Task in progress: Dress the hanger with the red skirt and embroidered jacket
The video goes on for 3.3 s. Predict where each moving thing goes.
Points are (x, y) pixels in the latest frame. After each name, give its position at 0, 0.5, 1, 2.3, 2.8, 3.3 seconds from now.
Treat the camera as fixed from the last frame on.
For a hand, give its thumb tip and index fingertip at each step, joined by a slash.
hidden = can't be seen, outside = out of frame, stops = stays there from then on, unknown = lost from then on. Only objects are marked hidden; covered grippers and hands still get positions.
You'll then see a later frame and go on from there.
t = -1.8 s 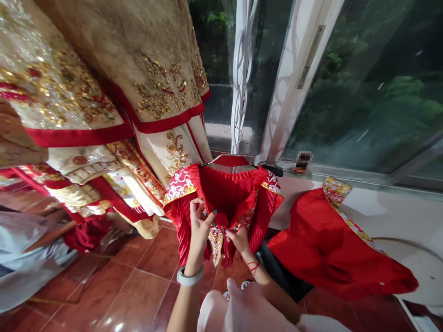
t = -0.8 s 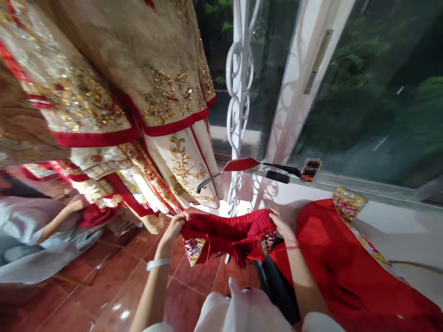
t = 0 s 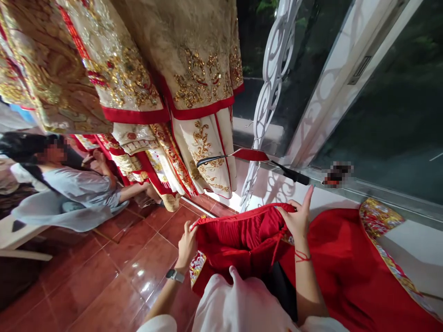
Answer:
red pleated skirt with embroidered panels: (241, 242) (239, 220) (247, 208) (249, 217) (249, 208) (247, 205)
left hand: (192, 240)/(199, 226) (192, 197)/(200, 187) unknown
right hand: (277, 203)/(308, 187) (273, 169)/(279, 157) (279, 181)/(284, 165) (308, 175)/(297, 167) (295, 177)/(287, 166) (298, 177)/(285, 168)

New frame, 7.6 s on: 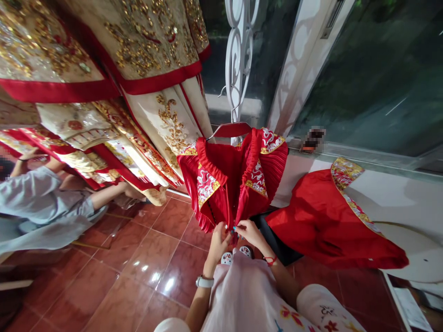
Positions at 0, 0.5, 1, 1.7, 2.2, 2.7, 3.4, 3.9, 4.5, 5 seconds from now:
right hand: (233, 228)/(238, 234) (235, 218)/(242, 225) (233, 209)/(240, 217) (232, 184)/(235, 193) (236, 185)/(235, 187) (237, 197)/(236, 197) unknown

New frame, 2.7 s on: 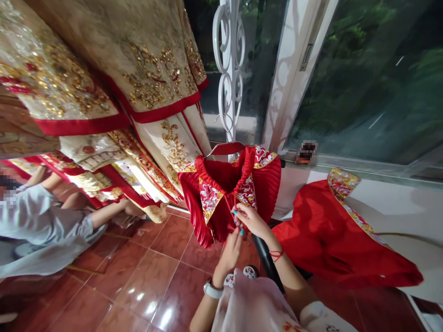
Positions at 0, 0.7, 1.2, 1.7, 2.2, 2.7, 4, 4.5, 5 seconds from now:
red pleated skirt with embroidered panels: (228, 194) (230, 198) (230, 197) (227, 198) (224, 192) (227, 191) (243, 188) (242, 187) (244, 182)
left hand: (242, 236)/(246, 231) (200, 162)/(197, 163) (184, 167)/(184, 172) (203, 148)/(202, 151) (193, 141)/(194, 139) (205, 156)/(206, 150) (267, 150)/(274, 151) (272, 149)/(275, 151) (235, 158)/(232, 146)

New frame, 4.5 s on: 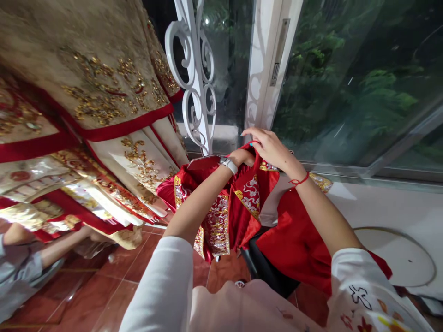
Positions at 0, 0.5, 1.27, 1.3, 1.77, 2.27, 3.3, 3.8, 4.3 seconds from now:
red pleated skirt with embroidered panels: (220, 205) (222, 199) (209, 212) (208, 212) (198, 216) (208, 211) (202, 223) (208, 227) (212, 222)
left hand: (250, 161)/(253, 163) (211, 174)/(206, 161) (182, 194)/(166, 187) (179, 197)/(168, 191) (137, 184)/(130, 191) (197, 228)/(195, 221) (240, 282)/(241, 298) (180, 164)/(178, 161) (180, 173)/(184, 164)
right hand: (255, 144)/(240, 138) (259, 147)/(250, 138) (234, 168)/(231, 164) (234, 168)/(229, 164) (234, 168)/(225, 164) (221, 199)/(221, 195) (202, 187)/(207, 195) (199, 201)/(210, 206) (209, 192)/(216, 200)

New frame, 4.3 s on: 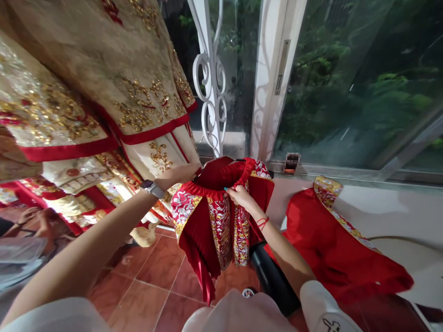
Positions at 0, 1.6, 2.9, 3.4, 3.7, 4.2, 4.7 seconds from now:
left hand: (195, 172)/(198, 164) (218, 222)/(220, 226) (226, 196)/(231, 200) (230, 198)/(231, 201) unknown
right hand: (220, 189)/(226, 196) (222, 204)/(224, 203) (226, 202)/(224, 202) (228, 204)/(224, 205) (228, 203)/(226, 205) (232, 204)/(230, 204) (240, 200)/(239, 204)

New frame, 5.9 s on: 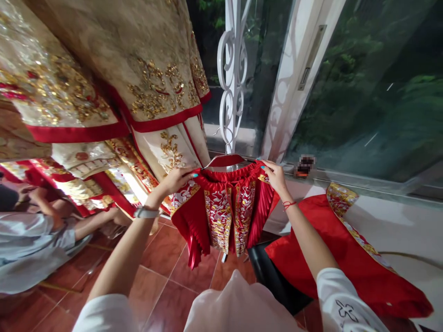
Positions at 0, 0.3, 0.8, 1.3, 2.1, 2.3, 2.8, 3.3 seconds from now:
red pleated skirt with embroidered panels: (224, 207) (227, 205) (225, 205) (226, 209) (229, 216) (230, 217) (227, 211) (225, 211)
left hand: (197, 178)/(198, 177) (203, 171)/(203, 172) (230, 194)/(226, 189) (227, 199)/(225, 207) (222, 213)/(228, 204) (230, 197)/(235, 185) (233, 191)/(238, 186) (214, 193)/(216, 195)
right hand: (263, 167)/(258, 164) (270, 161)/(266, 158) (235, 189)/(234, 190) unknown

